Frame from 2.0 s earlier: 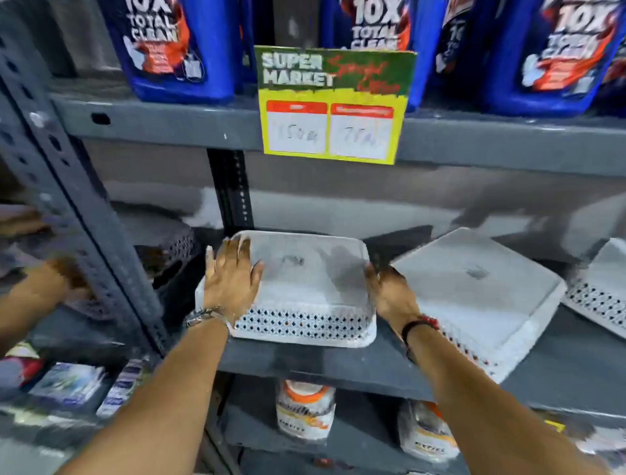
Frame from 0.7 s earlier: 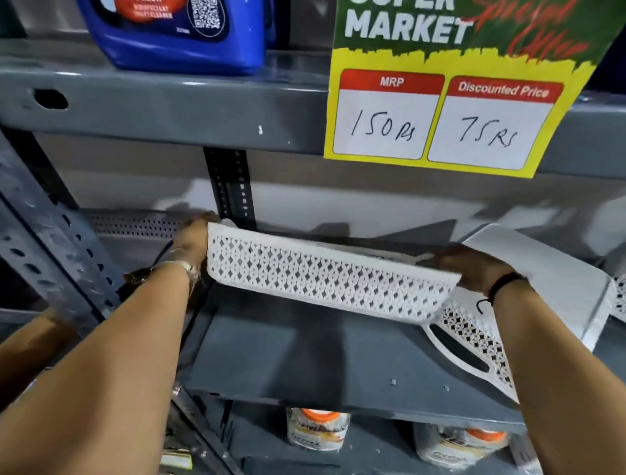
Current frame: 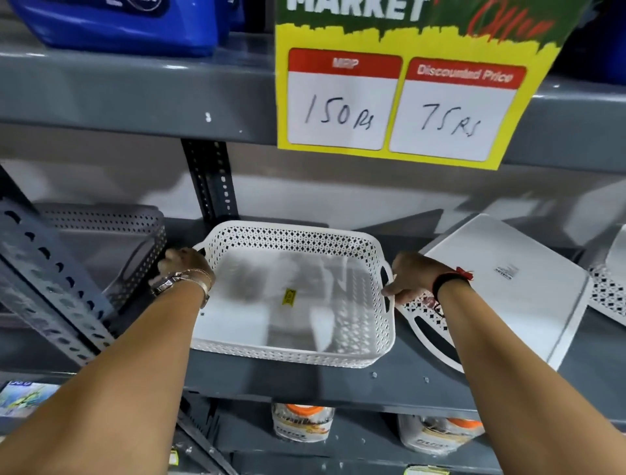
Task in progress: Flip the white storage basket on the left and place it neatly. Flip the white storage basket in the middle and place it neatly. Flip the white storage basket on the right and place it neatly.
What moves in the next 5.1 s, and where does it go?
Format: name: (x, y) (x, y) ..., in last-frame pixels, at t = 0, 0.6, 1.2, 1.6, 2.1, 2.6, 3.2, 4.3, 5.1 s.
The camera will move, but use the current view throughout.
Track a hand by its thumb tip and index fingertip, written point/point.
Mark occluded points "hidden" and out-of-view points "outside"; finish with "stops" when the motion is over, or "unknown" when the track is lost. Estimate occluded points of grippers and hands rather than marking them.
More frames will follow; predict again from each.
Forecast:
white perforated storage basket: (291, 294) (252, 290) stops
white perforated storage basket: (509, 292) (500, 304) (502, 302) (534, 245) (520, 295) (528, 326) (538, 319) stops
white perforated storage basket: (609, 279) (609, 279) (609, 279) (609, 279) (609, 279) (609, 279) outside outside outside
left hand: (200, 272)/(176, 258) (432, 262)/(433, 283) (438, 286)/(420, 309) (421, 204)/(444, 206) (410, 264)/(419, 272) (419, 288)/(406, 290) (618, 262)/(584, 267) (621, 197)/outside outside
right hand: (380, 293)/(394, 290) (546, 236)/(549, 244) (546, 235)/(547, 240) outside/(606, 218) (609, 297)/(608, 300) (615, 321)/(620, 325) outside outside outside

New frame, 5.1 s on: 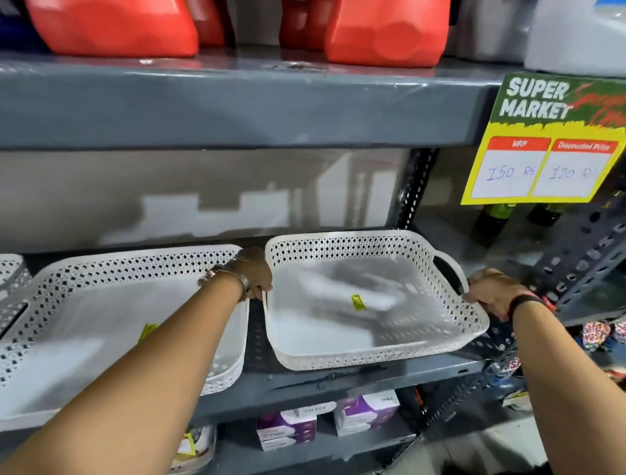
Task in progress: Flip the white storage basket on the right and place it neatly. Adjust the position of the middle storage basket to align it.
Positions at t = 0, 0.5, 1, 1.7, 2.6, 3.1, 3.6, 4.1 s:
white perforated storage basket: (122, 328) (122, 328) (122, 328) (116, 333) (140, 280) (125, 310) (114, 330) (115, 336)
white perforated storage basket: (364, 299) (370, 302) (383, 286) stops
left hand: (270, 288)/(265, 286) (268, 295)/(258, 282) (102, 271)/(32, 233) (5, 332)/outside (38, 297)/(38, 292) (11, 332)/(12, 323) outside outside
right hand: (466, 300)/(468, 300) (465, 303)/(468, 299) (231, 271)/(264, 274) (243, 317)/(253, 314) (243, 272)/(256, 267) (240, 297)/(256, 290) (241, 315)/(258, 306) (240, 317)/(257, 309)

